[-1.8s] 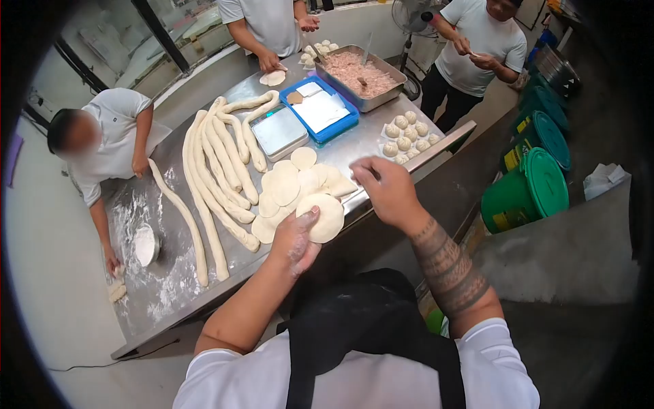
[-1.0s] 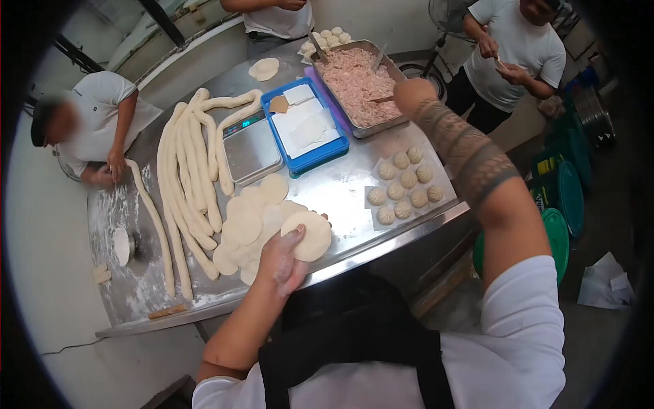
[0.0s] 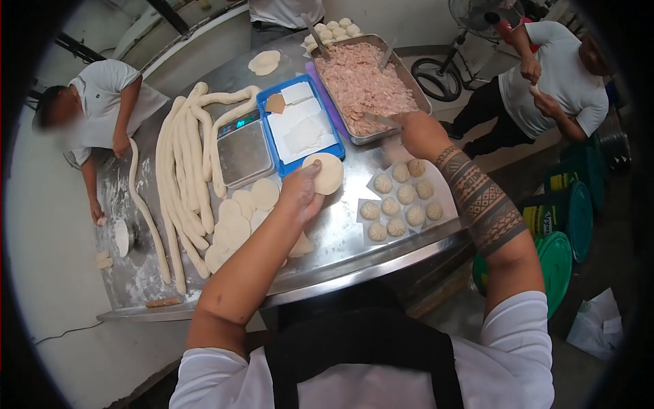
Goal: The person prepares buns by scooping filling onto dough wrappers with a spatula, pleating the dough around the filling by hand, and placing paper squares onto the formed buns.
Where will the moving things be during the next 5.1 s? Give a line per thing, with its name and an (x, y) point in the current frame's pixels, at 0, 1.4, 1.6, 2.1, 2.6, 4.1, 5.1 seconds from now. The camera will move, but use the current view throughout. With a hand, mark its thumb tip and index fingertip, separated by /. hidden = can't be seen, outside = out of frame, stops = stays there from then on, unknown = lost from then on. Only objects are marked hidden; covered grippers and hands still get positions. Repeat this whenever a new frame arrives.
dough wrapper / pleated bun: (324, 173) (323, 166) (298, 171) (240, 160) (240, 160) (214, 233) (261, 228)
metal spatula: (383, 121) (348, 180) (399, 142) (362, 137) (369, 134) (372, 122) (365, 144)
left hand: (317, 159)/(323, 160) (288, 149)/(318, 141) (300, 166)/(299, 159) (212, 170)/(219, 175) (218, 177)/(217, 182) (209, 219)/(222, 211) (243, 213)/(256, 208)
right hand: (406, 131)/(393, 119) (417, 201)/(386, 183) (434, 156)/(414, 143) (380, 153)/(373, 137) (318, 278)/(312, 260) (403, 123)/(401, 122) (409, 145)/(401, 143)

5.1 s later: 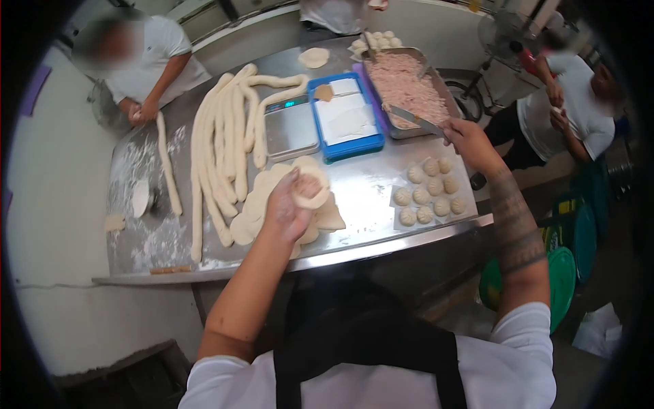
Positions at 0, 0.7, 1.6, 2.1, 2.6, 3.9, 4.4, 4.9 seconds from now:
dough wrapper / pleated bun: (310, 187) (290, 201) (211, 302) (213, 342) (216, 366) (205, 344) (199, 341) (202, 340)
left hand: (294, 172)/(306, 170) (277, 186)/(290, 183) (208, 302)/(216, 282) (209, 339)/(221, 323) (211, 366)/(222, 353) (205, 342)/(217, 337) (197, 337)/(209, 336) (204, 338)/(212, 335)
right hand: (447, 133)/(440, 131) (443, 120)/(440, 116) (228, 315)/(234, 303) (227, 353)/(232, 346) (230, 373)/(238, 369) (210, 351)/(220, 353) (204, 348)/(214, 350) (203, 347)/(217, 347)

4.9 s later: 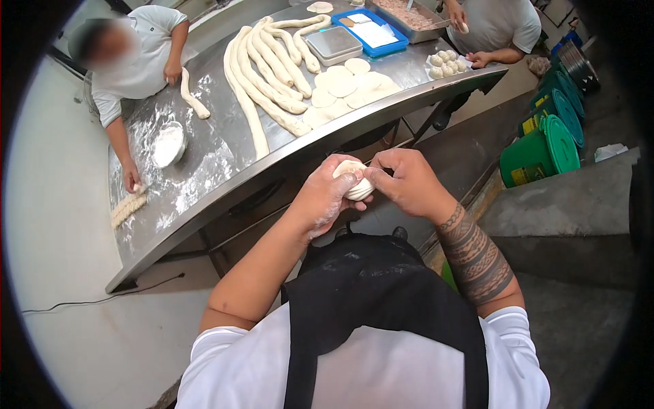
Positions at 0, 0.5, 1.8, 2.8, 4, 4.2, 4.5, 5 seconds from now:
dough wrapper / pleated bun: (354, 180) (358, 169) (406, 167) (391, 171) (327, 205) (321, 209) (319, 204) (335, 197)
left hand: (359, 170)/(364, 169) (330, 144)/(361, 156) (401, 133)/(420, 149) (398, 133)/(407, 156) (279, 161)/(319, 195) (271, 161)/(313, 196) (268, 174)/(308, 194) (287, 153)/(336, 186)
right hand: (368, 175)/(379, 178) (377, 168)/(385, 175) (443, 158)/(444, 165) (428, 159)/(429, 161) (329, 216)/(330, 205) (319, 220)/(310, 211) (320, 212)/(318, 200) (349, 187)/(342, 161)

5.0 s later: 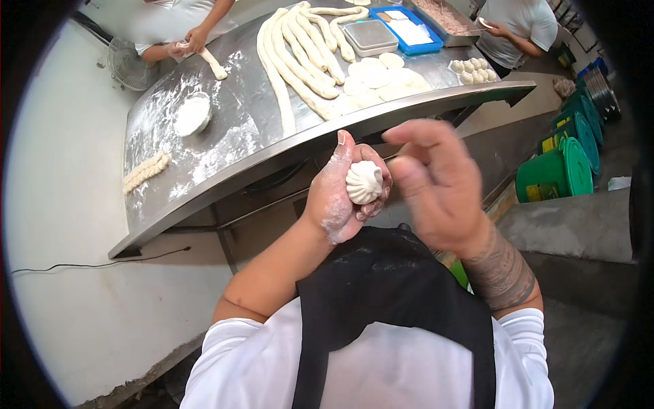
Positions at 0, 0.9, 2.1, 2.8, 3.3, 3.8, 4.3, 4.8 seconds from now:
dough wrapper / pleated bun: (364, 182) (393, 172) (400, 163) (458, 70) (453, 73) stops
round dough wrapper: (373, 75) (373, 75) (373, 75) (373, 75) (373, 75) (374, 82) (372, 71) (394, 120)
left hand: (331, 128)/(376, 167) (404, 112)/(432, 145) (427, 158)/(401, 107) (388, 89)/(370, 68) (374, 78)/(366, 69) (375, 84)/(362, 79) (379, 67)/(375, 69) (380, 122)/(392, 102)
right hand: (396, 166)/(392, 140) (443, 167)/(452, 154) (431, 133)/(413, 132) (476, 69)/(477, 51) (470, 168)/(469, 155) (460, 183)/(461, 172) (458, 185)/(458, 175) (405, 166)/(402, 153)

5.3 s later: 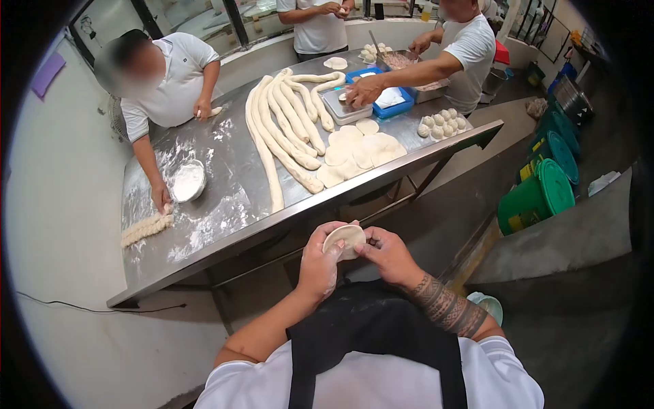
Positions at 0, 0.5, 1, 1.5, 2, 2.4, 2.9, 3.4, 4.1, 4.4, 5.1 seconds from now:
metal spatula: hidden hidden hidden hidden hidden hidden hidden hidden (426, 78) (426, 81) (447, 92)
round dough wrapper: (344, 242) (357, 259) (339, 259) (337, 256) (347, 241) (359, 229) (404, 170) (429, 131) (428, 113) (428, 111) (434, 80)
left hand: (344, 244)/(345, 223) (359, 255)/(360, 236) (338, 253)/(346, 235) (335, 257)/(340, 240) (345, 246)/(349, 228) (354, 232)/(361, 216) (395, 171)/(394, 165) (420, 132)/(413, 136) (420, 115)/(412, 118) (420, 113)/(413, 116) (410, 75)/(420, 74)
right hand: (356, 249)/(354, 241) (362, 249)/(361, 235) (366, 271)/(363, 254) (368, 274)/(367, 262) (378, 258)/(375, 248) (391, 248)/(388, 240) (440, 113)/(437, 114) (438, 83)/(437, 84) (438, 81)/(433, 81) (436, 83)/(431, 82) (475, 104)/(462, 96)

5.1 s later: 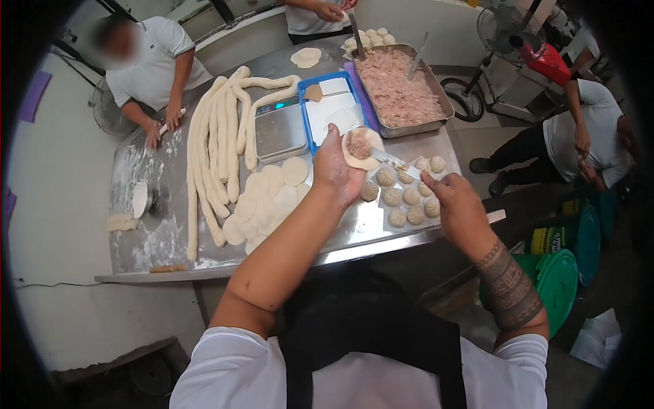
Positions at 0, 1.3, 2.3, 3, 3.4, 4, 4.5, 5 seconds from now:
metal spatula: (396, 164) (407, 123) hidden hidden hidden hidden hidden hidden
round dough wrapper: (362, 148) (309, 181) (186, 318) (205, 356) (232, 374) (244, 370) (225, 364) (209, 347)
left hand: (331, 125)/(358, 120) (287, 160)/(313, 159) (182, 321)/(189, 304) (204, 358)/(212, 344) (233, 376)/(237, 361) (240, 365)/(249, 359) (226, 367)/(233, 358) (208, 344)/(217, 340)
right hand: (446, 200)/(425, 177) (422, 125)/(423, 125) (195, 328)/(203, 325) (213, 366)/(222, 361) (242, 383)/(248, 378) (253, 374)/(263, 372) (235, 368)/(242, 368) (213, 354)/(223, 354)

